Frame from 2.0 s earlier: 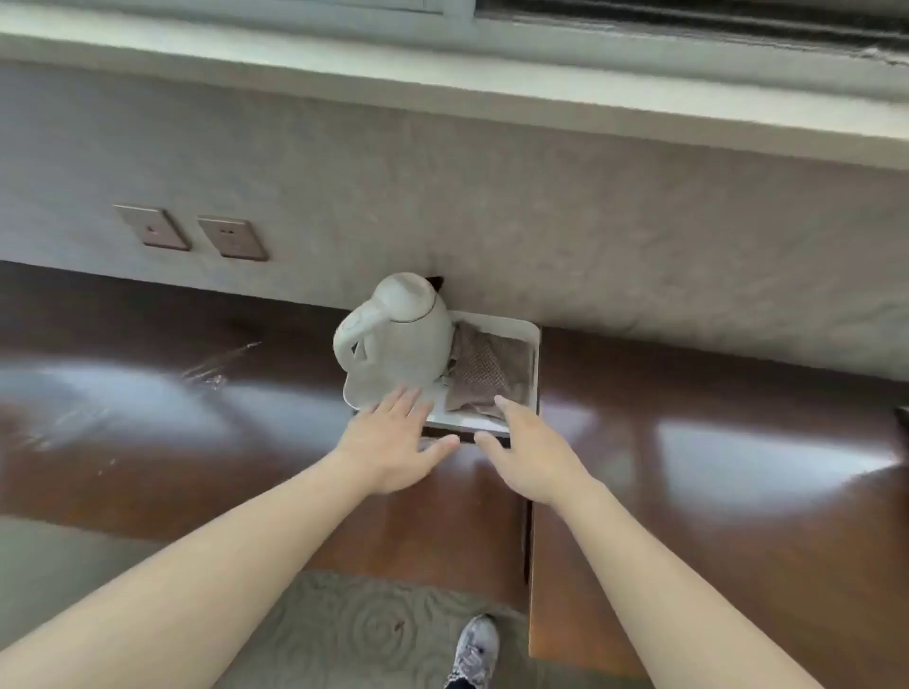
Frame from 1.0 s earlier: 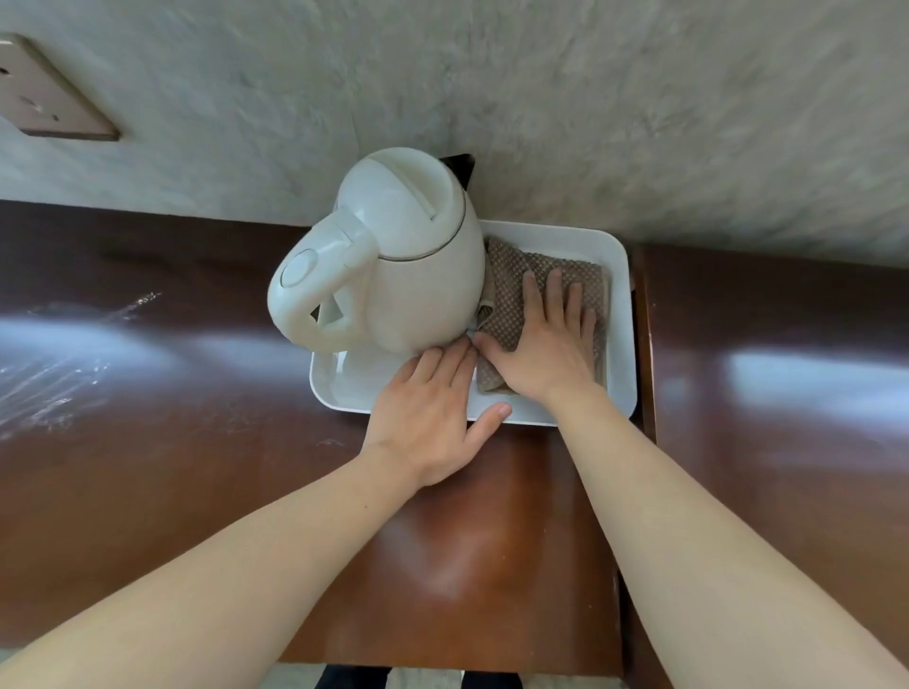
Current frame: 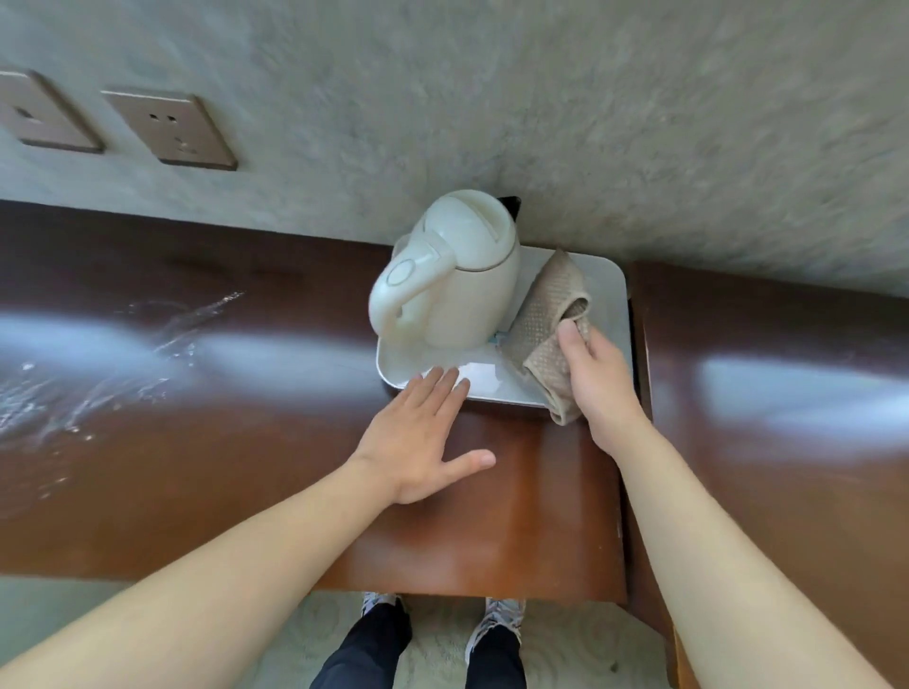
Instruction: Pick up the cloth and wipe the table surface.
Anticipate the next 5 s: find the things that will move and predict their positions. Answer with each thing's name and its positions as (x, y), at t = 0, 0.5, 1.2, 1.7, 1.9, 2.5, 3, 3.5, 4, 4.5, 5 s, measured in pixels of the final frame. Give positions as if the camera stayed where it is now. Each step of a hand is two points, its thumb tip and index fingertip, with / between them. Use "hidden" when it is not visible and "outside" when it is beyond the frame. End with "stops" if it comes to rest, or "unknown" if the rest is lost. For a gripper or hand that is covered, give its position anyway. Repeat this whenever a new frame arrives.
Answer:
brown textured cloth: (550, 335) (401, 446) (195, 393) (263, 261) (227, 279) (250, 295) (168, 331) (111, 370) (161, 266) (124, 355) (41, 474)
left hand: (490, 454)/(462, 374) (246, 547)/(217, 470) outside (23, 312)/(41, 258) (44, 306)/(61, 259) (32, 301)/(57, 258) (26, 302)/(58, 258) (27, 302)/(62, 260) (31, 303)/(62, 259) (23, 305)/(54, 255) outside
right hand: (562, 320)/(544, 336) (433, 407)/(396, 427) (224, 366)/(181, 371) (229, 261)/(286, 247) (211, 279)/(255, 262) (210, 289)/(236, 255) (119, 327)/(164, 290) (61, 369)/(109, 329) (117, 264)/(146, 232) (87, 347)/(115, 316) outside/(54, 423)

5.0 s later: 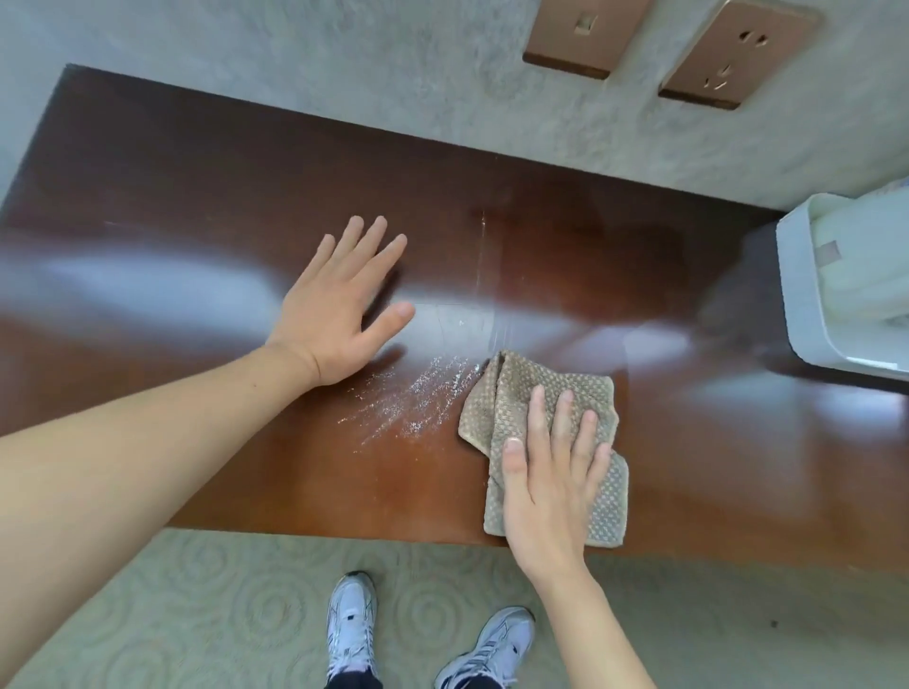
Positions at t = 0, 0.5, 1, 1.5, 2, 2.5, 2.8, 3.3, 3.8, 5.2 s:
brown textured cloth: (548, 443) (512, 315) (494, 241) (455, 416) (446, 343) (451, 219) (442, 290) (461, 349) (433, 117) (373, 198)
left hand: (407, 297)/(399, 240) (384, 325)/(382, 269) (378, 321)/(373, 267) (379, 316)/(374, 266) (373, 312)/(359, 256) (375, 315)/(357, 258) (375, 314)/(361, 264) (374, 308)/(359, 268) (371, 303)/(330, 244) (370, 304)/(323, 247)
right hand: (519, 438)/(542, 388) (473, 309)/(509, 264) (450, 241)/(465, 198) (419, 412)/(434, 360) (390, 326)/(441, 290) (408, 218)/(425, 180) (394, 298)/(414, 254) (414, 340)/(444, 298) (455, 112)/(444, 118) (338, 200)/(334, 164)

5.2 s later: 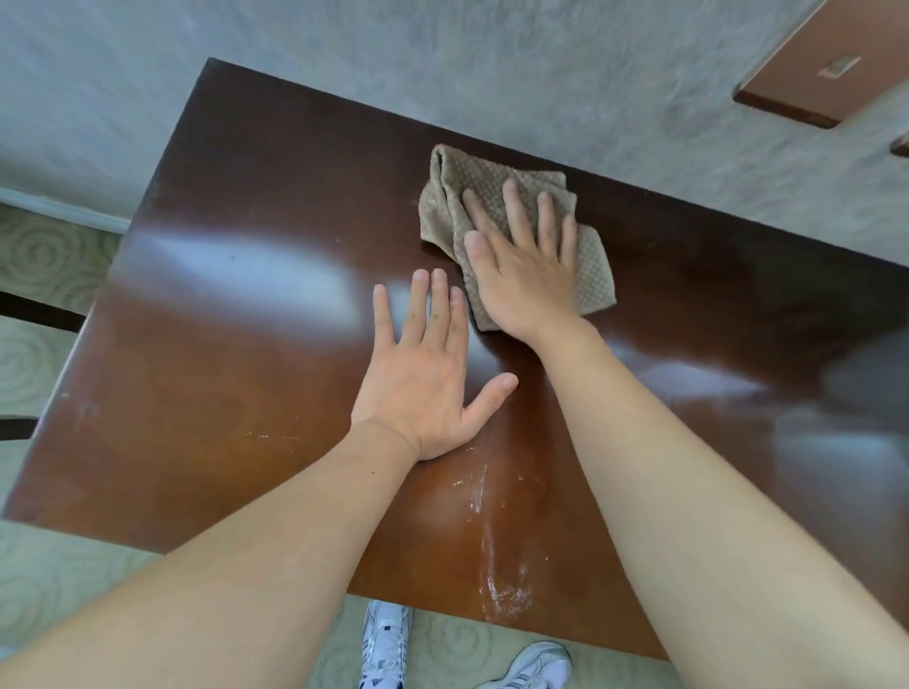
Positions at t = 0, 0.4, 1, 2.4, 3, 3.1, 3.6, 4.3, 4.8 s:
brown textured cloth: (513, 234) (422, 184) (596, 289) (577, 388) (573, 368) (567, 422) (526, 481) (513, 350) (501, 489)
left hand: (510, 365)/(454, 285) (508, 366)/(453, 287) (510, 379)/(459, 296) (496, 361)/(459, 299) (493, 351)/(464, 291) (487, 350)/(464, 286) (440, 382)/(413, 306) (431, 385)/(407, 314) (423, 381)/(401, 317)
right hand: (476, 235)/(474, 191) (388, 212)/(370, 168) (554, 284)/(570, 240) (521, 369)/(573, 337) (544, 367)/(552, 311) (532, 428)/(541, 360) (458, 486)/(499, 402) (457, 350)/(484, 296) (442, 479)/(472, 416)

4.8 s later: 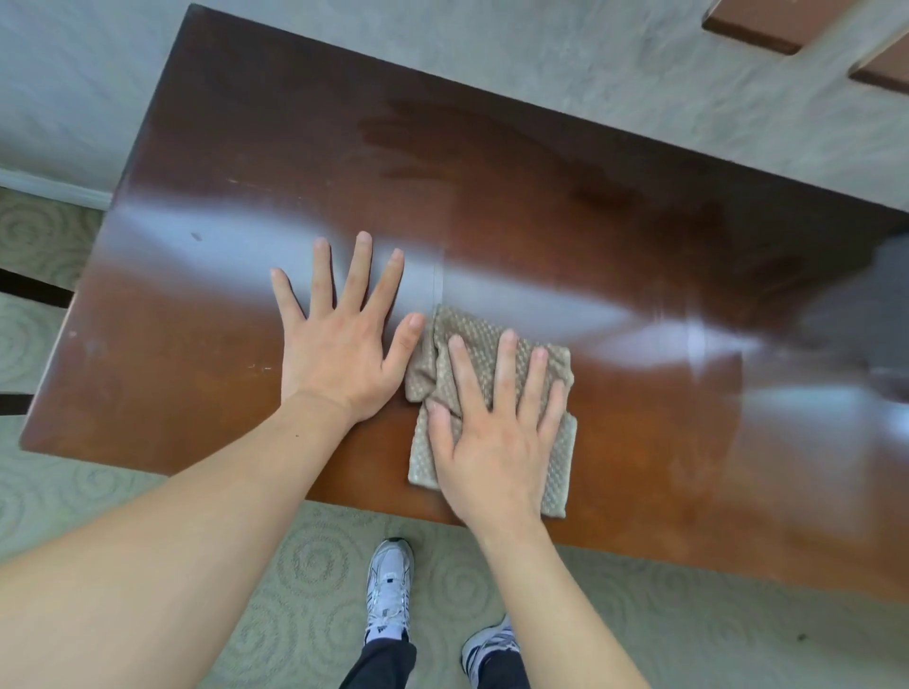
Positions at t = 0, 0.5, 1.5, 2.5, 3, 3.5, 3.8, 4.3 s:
brown textured cloth: (493, 409) (643, 249) (576, 398) (814, 447) (755, 276) (654, 477) (687, 358) (617, 224)
left hand: (416, 308)/(393, 253) (419, 311)/(395, 261) (422, 317)/(390, 255) (629, 428)/(583, 344) (626, 426)/(582, 344) (625, 418)/(579, 347) stops
right hand: (437, 404)/(463, 344) (605, 238)/(636, 203) (526, 402)/(547, 343) (773, 427)/(811, 391) (725, 255)/(761, 223) (603, 480)/(639, 421) (640, 352)/(668, 303) (580, 228)/(584, 178)

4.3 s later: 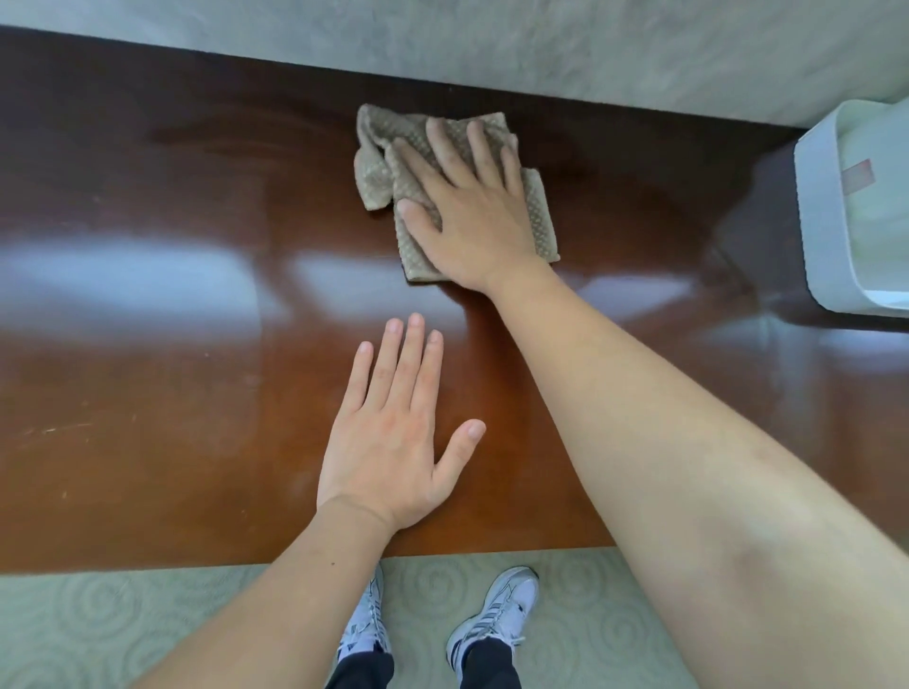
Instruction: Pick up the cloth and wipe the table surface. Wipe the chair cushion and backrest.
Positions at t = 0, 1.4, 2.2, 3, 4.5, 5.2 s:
brown textured cloth: (453, 192) (392, 163) (511, 304) (514, 523) hidden hidden
left hand: (474, 410)/(431, 333) (467, 406)/(430, 336) (461, 406)/(415, 332) (418, 482)/(364, 414) unknown
right hand: (408, 203)/(406, 146) (343, 183)/(345, 126) (466, 317)/(462, 257) (481, 548)/(453, 492) unknown

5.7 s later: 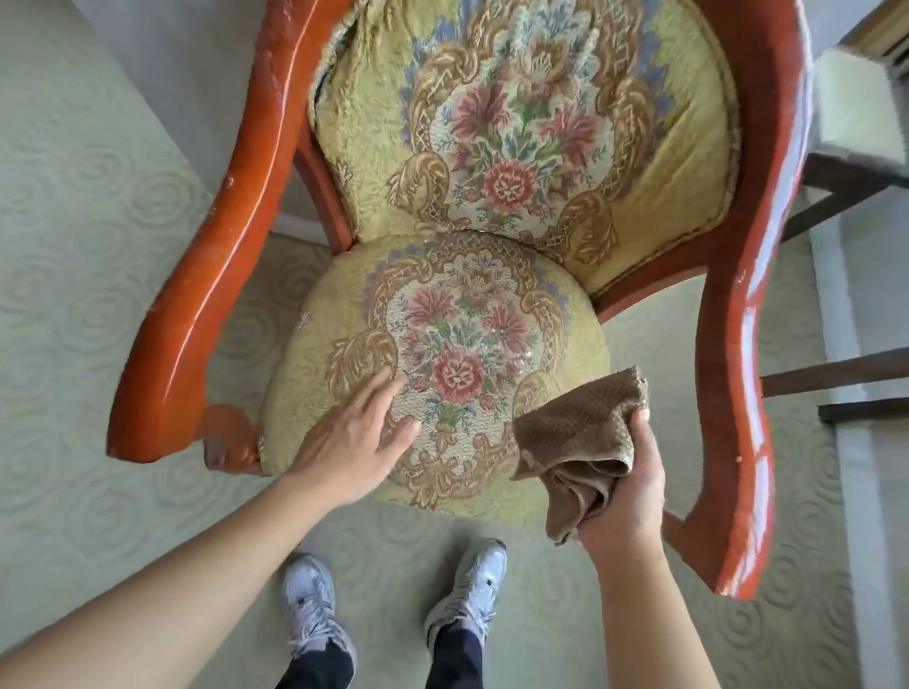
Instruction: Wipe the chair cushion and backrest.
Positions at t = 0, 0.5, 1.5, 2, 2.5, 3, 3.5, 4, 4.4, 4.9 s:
brown textured cloth: (581, 446) (567, 350) (561, 362) (512, 335) (449, 353) (571, 363) (503, 344) (431, 385) (553, 358) (519, 338)
left hand: (418, 421)/(402, 371) (431, 368)/(398, 320) (428, 374)/(402, 319) (430, 370)/(401, 319) (427, 371)/(401, 321) (427, 375)/(399, 321) stops
right hand: (633, 409)/(579, 412) (575, 344)/(568, 350) (554, 343)/(544, 353) (486, 318)/(491, 301) (439, 351)/(435, 361) (605, 354)/(577, 357) (480, 339)/(479, 318) (432, 373)/(423, 397) (585, 353)/(561, 353) (495, 328)/(492, 312)

